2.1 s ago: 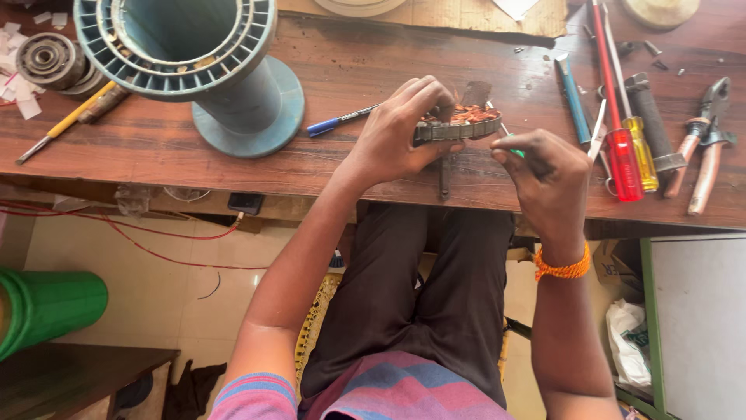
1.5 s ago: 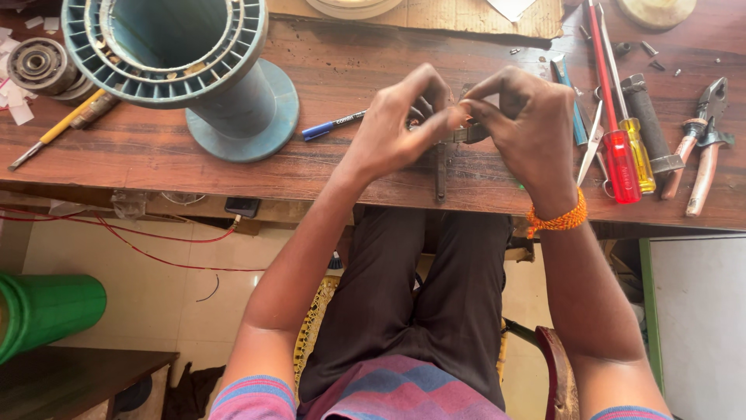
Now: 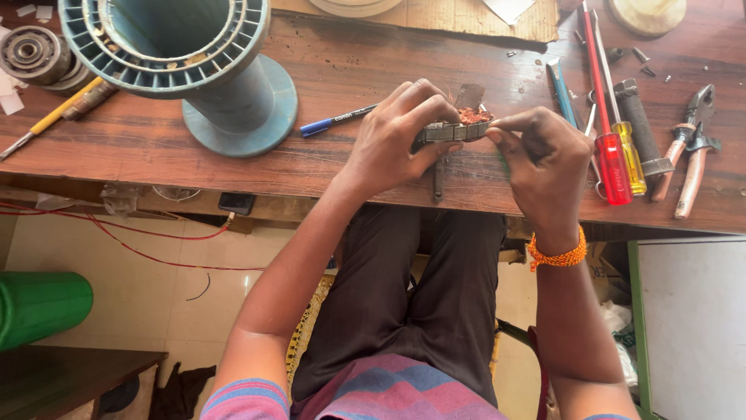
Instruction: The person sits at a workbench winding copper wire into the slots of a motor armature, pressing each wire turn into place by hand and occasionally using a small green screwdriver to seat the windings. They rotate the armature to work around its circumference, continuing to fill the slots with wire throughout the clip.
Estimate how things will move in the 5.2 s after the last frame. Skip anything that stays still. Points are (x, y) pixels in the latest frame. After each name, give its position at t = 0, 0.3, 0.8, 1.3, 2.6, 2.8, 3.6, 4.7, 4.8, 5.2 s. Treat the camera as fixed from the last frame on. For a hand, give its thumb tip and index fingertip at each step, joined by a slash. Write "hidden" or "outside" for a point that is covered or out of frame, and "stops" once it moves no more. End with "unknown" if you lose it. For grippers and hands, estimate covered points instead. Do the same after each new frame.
left hand: (453, 146)/(451, 118) (461, 143)/(452, 121) (455, 148)/(450, 119) (467, 109)/(461, 96) (452, 148)/(456, 120) (453, 147)/(458, 118) (432, 124)/(446, 119) (451, 151)/(456, 119) stops
right hand: (491, 127)/(500, 126) (467, 112)/(476, 108) (475, 115)/(482, 111) (470, 92)/(477, 87) (490, 140)/(496, 135) (481, 121)/(486, 116) (448, 127)/(458, 122) (474, 158)/(473, 154) (486, 147)/(487, 142) (471, 125)/(474, 119)

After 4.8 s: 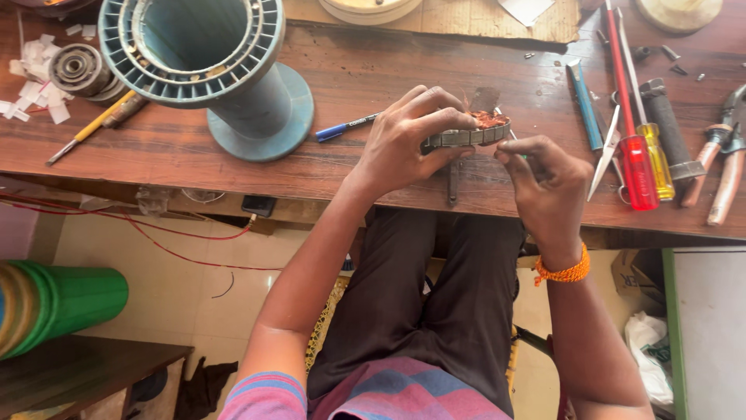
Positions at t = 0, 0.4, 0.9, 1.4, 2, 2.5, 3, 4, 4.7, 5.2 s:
round motor armature with copper wire windings: (465, 132) (460, 132) (462, 130) (463, 127) (460, 127) (464, 130) (463, 132) (451, 147) (462, 149) (455, 149)
left hand: (468, 151)/(474, 124) (467, 150)/(468, 126) (466, 146)/(463, 122) (474, 111)/(478, 95) (450, 131)/(455, 120) (467, 151)/(457, 113) (465, 150)/(447, 126) (438, 154)/(441, 147) (469, 181)/(464, 141) (463, 182)/(458, 139)
right hand: (503, 151)/(504, 145) (487, 128)/(490, 122) (491, 127)/(498, 123) (484, 89)/(497, 86) (456, 144)/(464, 141) (481, 163)/(481, 161) (484, 135)/(496, 133) (466, 145)/(483, 158) (456, 204)/(464, 211) (485, 202)/(486, 200)

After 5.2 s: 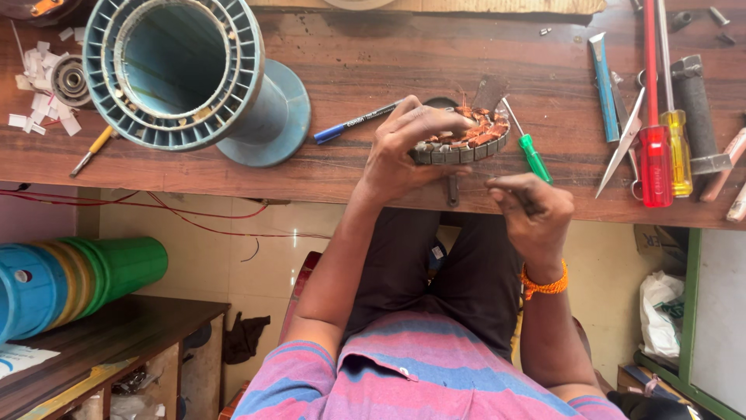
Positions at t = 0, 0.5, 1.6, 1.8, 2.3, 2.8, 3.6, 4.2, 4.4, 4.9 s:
left hand: (469, 170)/(464, 128) (475, 163)/(465, 130) (448, 147)/(455, 134) (445, 149)/(455, 133) (452, 173)/(445, 137) (442, 161)/(453, 135) (473, 159)/(467, 132) (458, 128)/(465, 118) (434, 143)/(445, 134) (466, 165)/(464, 132)
right hand: (494, 185)/(495, 182) (493, 128)/(497, 126) (456, 171)/(463, 175) (447, 173)/(454, 174) (456, 168)/(455, 163) (460, 175)/(458, 172) (497, 138)/(492, 132) (482, 119)/(488, 116) (461, 158)/(468, 162) (478, 171)/(486, 175)

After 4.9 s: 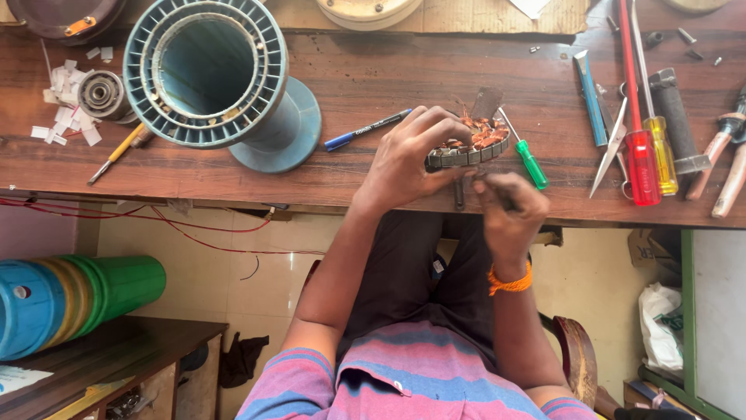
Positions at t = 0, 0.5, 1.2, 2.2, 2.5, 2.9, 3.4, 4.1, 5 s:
left hand: (466, 171)/(463, 140) (467, 165)/(466, 138) (460, 130)/(468, 127) (450, 151)/(455, 136) (458, 153)/(460, 137) (474, 166)/(475, 134) (471, 167)/(472, 138) (447, 155)/(454, 143) (472, 161)/(450, 140)
right hand: (477, 180)/(484, 183) (485, 141)/(491, 138) (483, 116)/(500, 124) (472, 180)/(482, 174) (463, 187)/(468, 189) (504, 183)/(505, 180) (481, 125)/(487, 126) (461, 169)/(474, 169) (498, 160)/(504, 156)

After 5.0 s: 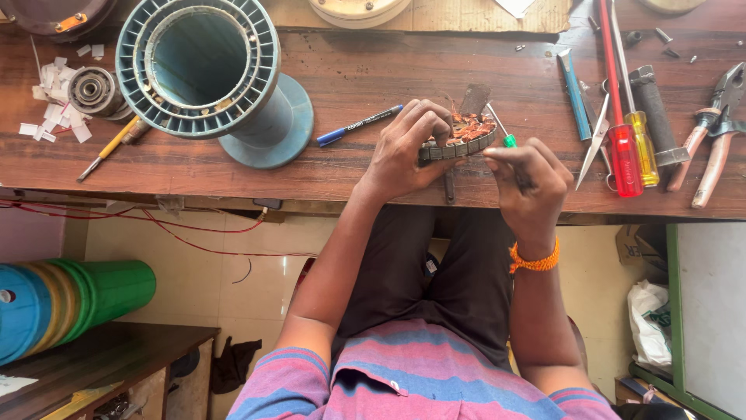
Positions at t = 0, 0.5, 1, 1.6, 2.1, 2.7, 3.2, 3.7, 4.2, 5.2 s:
left hand: (462, 157)/(440, 137) (472, 133)/(449, 118) (440, 146)/(445, 134) (464, 159)/(460, 124) (468, 156)/(465, 126) (448, 147)/(456, 133) (452, 173)/(447, 140) (464, 159)/(441, 138) (464, 160)/(442, 137) (452, 143)/(456, 130)
right hand: (487, 156)/(493, 151) (476, 112)/(486, 104) (446, 165)/(455, 160) (469, 170)/(473, 168) (480, 129)/(484, 125) (462, 144)/(474, 144) (451, 169)/(460, 173) (481, 155)/(487, 152) (482, 153)/(486, 144) (472, 136)/(478, 131)

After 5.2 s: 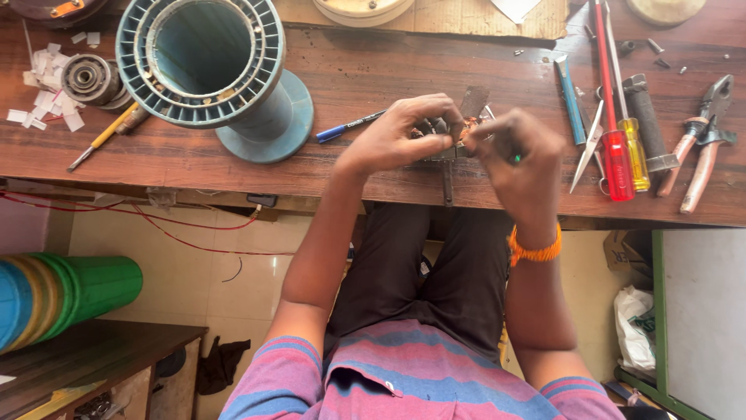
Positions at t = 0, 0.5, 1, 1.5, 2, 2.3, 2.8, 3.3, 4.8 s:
round motor armature with copper wire windings: (452, 139) (451, 140) (455, 141) (449, 142) (452, 141) (450, 146) (448, 147) (456, 145) (453, 122)
left hand: (450, 144)/(454, 132) (439, 149)/(444, 138) (459, 163)/(439, 139) (465, 163)/(441, 138) (442, 147)/(449, 137) (435, 157)/(443, 146) (436, 186)/(443, 149) (454, 166)/(469, 130) (456, 142)/(460, 111)
right hand: (469, 137)/(476, 133) (442, 178)/(446, 179) (479, 172)/(486, 169) (464, 131)/(475, 127) (456, 152)/(469, 153) (450, 168)/(459, 169) (444, 178)/(451, 178) (464, 167)/(466, 170) (483, 113)/(485, 110)

